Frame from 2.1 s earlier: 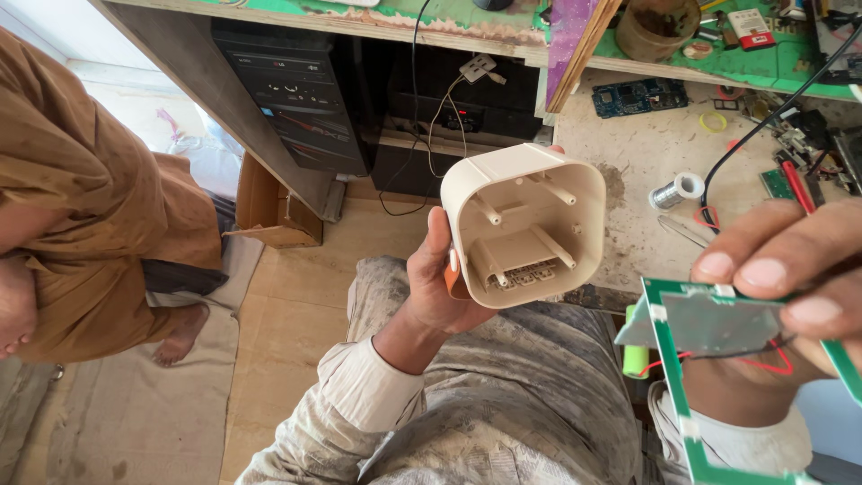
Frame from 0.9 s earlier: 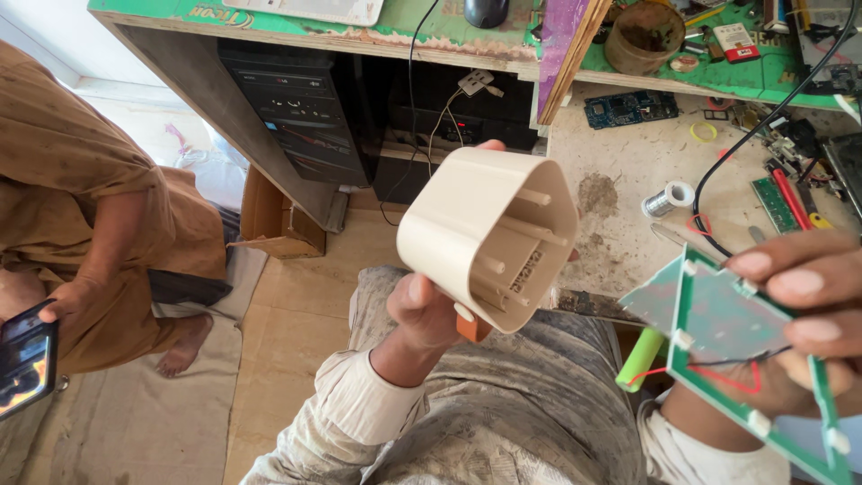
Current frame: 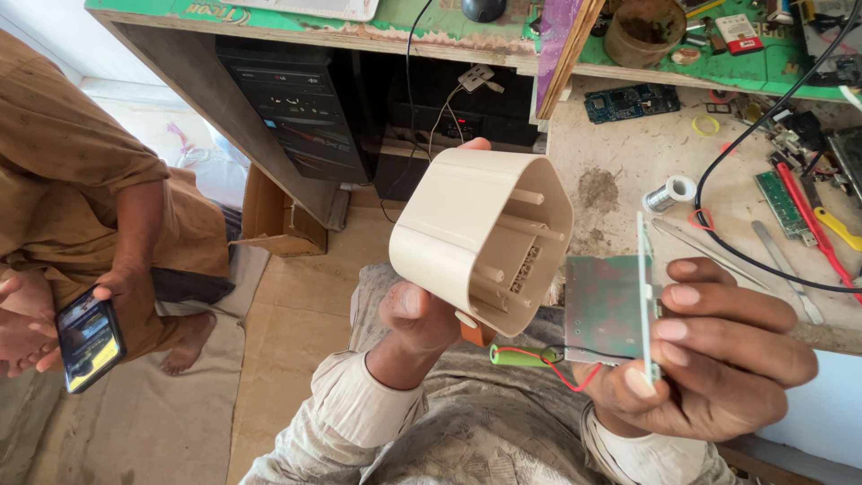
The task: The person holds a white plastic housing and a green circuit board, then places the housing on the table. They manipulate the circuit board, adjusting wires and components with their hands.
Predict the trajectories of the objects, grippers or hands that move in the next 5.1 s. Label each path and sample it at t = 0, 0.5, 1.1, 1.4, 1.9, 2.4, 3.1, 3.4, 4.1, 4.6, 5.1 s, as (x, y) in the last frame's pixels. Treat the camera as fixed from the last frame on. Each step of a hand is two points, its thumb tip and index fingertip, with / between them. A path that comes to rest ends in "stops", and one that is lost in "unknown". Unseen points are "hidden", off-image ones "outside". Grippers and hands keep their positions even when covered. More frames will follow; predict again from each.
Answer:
cream plastic housing with orange strap: (482, 240) (322, 242) outside outside hidden hidden (17, 291) (79, 288) (119, 386) (123, 421) (71, 418)
green circuit board assembly with wired battery and speaker: (617, 307) (428, 313) outside outside hidden hidden (192, 463) (185, 440) outside outside outside
left hand: (421, 297)/(476, 149) (198, 312)/(351, 134) outside/(29, 186) outside/(40, 122) unknown
right hand: (632, 369)/(676, 344) (431, 386)/(465, 361) outside outside unknown

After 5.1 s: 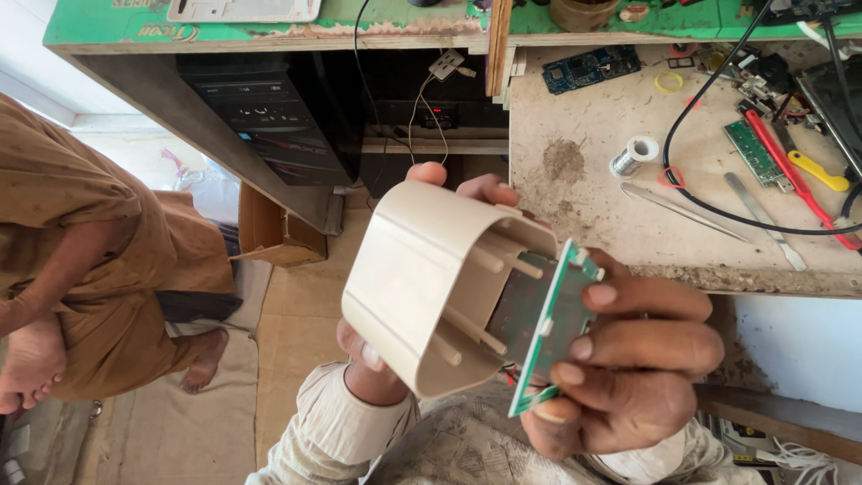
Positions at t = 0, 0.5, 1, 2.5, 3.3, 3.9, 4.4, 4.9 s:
cream plastic housing with orange strap: (442, 286) (484, 306) (499, 297) (606, 297) (598, 273) (620, 274) (639, 301) (673, 300)
green circuit board assembly with wired battery and speaker: (541, 323) (584, 340) (594, 331) (664, 317) (658, 323) (674, 345) (691, 374) (721, 359)
left hand: (374, 361)/(442, 168) (430, 324)/(476, 195) (428, 375)/(494, 192) (561, 358)/(584, 221) (530, 309)/(578, 282) (548, 296)/(595, 282) (564, 303)/(616, 315) (591, 293)/(642, 307)
right hand: (543, 409)/(567, 371) (576, 421)/(588, 385) (587, 383)/(625, 371) (654, 370)/(676, 351) (634, 373)/(660, 344) (629, 369)/(652, 348) (654, 414)/(682, 392) (720, 368)/(719, 367)

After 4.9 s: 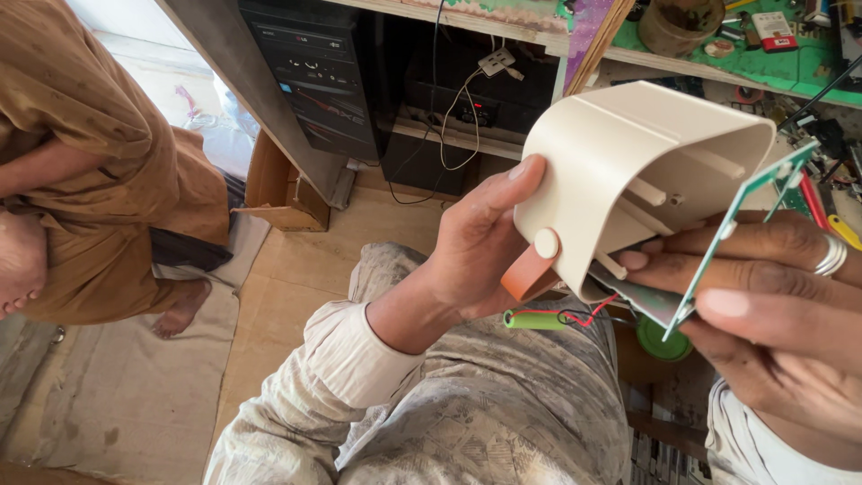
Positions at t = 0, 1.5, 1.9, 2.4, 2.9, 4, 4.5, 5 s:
cream plastic housing with orange strap: (638, 186) (617, 222) (606, 215) (574, 253) (579, 257) (633, 277) (622, 269) (622, 257)
green circuit board assembly with wired battery and speaker: (690, 272) (676, 290) (692, 290) (773, 316) (774, 250) (770, 247) (768, 260) (760, 252)
left hand: (524, 160)/(591, 198) (513, 188)/(609, 211) (501, 184)/(586, 201) (455, 214)/(651, 181) (471, 210)/(600, 191) (522, 238)/(660, 202) (511, 231)/(602, 230) (523, 210)/(645, 210)
right hand: (684, 296)/(684, 273) (675, 332)/(708, 344) (698, 355)/(747, 345) (800, 360)/(832, 359) (805, 273)/(823, 297) (733, 320)/(798, 284) (730, 305)/(801, 285) (721, 311)/(801, 274)

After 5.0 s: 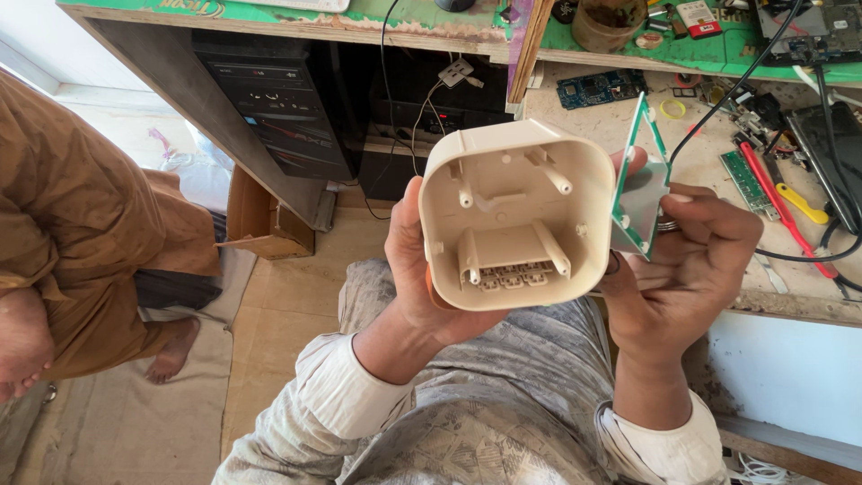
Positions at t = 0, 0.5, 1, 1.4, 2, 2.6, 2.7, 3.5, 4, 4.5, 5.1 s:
cream plastic housing with orange strap: (516, 216) (500, 207) (451, 181) (429, 187) (433, 189) (449, 201) (454, 202) (480, 213) (485, 210) (469, 205) (539, 196)
green circuit board assembly with wired battery and speaker: (640, 191) (627, 191) (577, 182) (539, 178) (540, 181) (557, 195) (562, 195) (586, 224) (631, 242) (621, 310) (727, 320)
left hand: (413, 179)/(533, 165) (412, 154)/(541, 148) (361, 141)/(493, 131) (320, 142)/(458, 125) (328, 142)/(459, 121) (342, 151)/(460, 148) (343, 156)/(449, 152) (359, 164)/(458, 173) (358, 162)/(518, 134) (361, 211)/(441, 194) (444, 180)/(533, 176)
right hand: (614, 256)/(690, 211) (595, 252)/(681, 206) (579, 246)/(657, 204) (569, 258)/(632, 200) (595, 259)/(636, 204) (617, 247)/(614, 188) (618, 243)/(615, 185) (611, 229)/(618, 182) (675, 258)/(674, 225) (667, 320)/(636, 279) (804, 357)/(753, 317)

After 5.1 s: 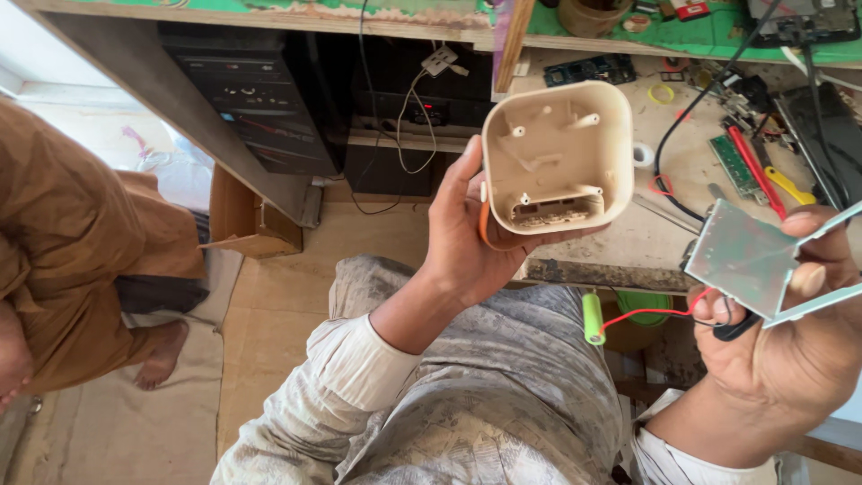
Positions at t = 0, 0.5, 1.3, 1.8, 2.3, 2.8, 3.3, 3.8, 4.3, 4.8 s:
cream plastic housing with orange strap: (556, 159) (588, 160) (599, 107) (609, 73) (608, 63) stops
green circuit board assembly with wired battery and speaker: (757, 264) (784, 254) (785, 207) (776, 157) (745, 121) (687, 133) (629, 130) (617, 128) (623, 119) (632, 126)
left hand: (468, 142)/(555, 136) (569, 144)/(585, 119) (597, 83)/(576, 48) (605, 46)/(578, 32) (594, 46)/(555, 11) (639, 135)/(620, 84) (616, 166)/(611, 137) (596, 159)/(594, 139) (599, 159)/(600, 151) (611, 162)/(610, 155)
right hand: (837, 292)/(783, 259) (835, 280)/(810, 253) (834, 223)/(819, 204) (815, 173)/(809, 156) (784, 130)/(780, 120) (716, 145)/(726, 123) (639, 149)/(663, 128) (634, 165)/(652, 125) (613, 183)/(648, 156) (642, 193)/(650, 176)

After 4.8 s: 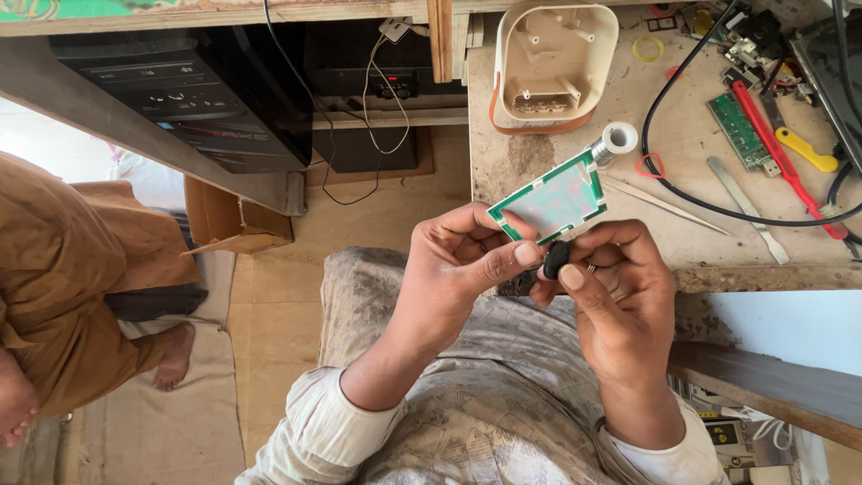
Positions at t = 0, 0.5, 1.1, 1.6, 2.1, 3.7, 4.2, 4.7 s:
green circuit board assembly with wired battery and speaker: (550, 202) (540, 203) (550, 206) (572, 202) (560, 187) (539, 211) stops
left hand: (526, 250)/(528, 235) (528, 252)/(523, 242) (511, 247)/(530, 245) (520, 228)/(548, 234) (546, 254)/(529, 220) (503, 229)/(512, 207) (501, 215)/(520, 200) (499, 214)/(521, 199)
right hand: (573, 268)/(585, 241) (565, 279)/(592, 253) (545, 262)/(567, 232) (545, 257)/(567, 227) (556, 234)/(580, 203) outside/(746, 480) unknown

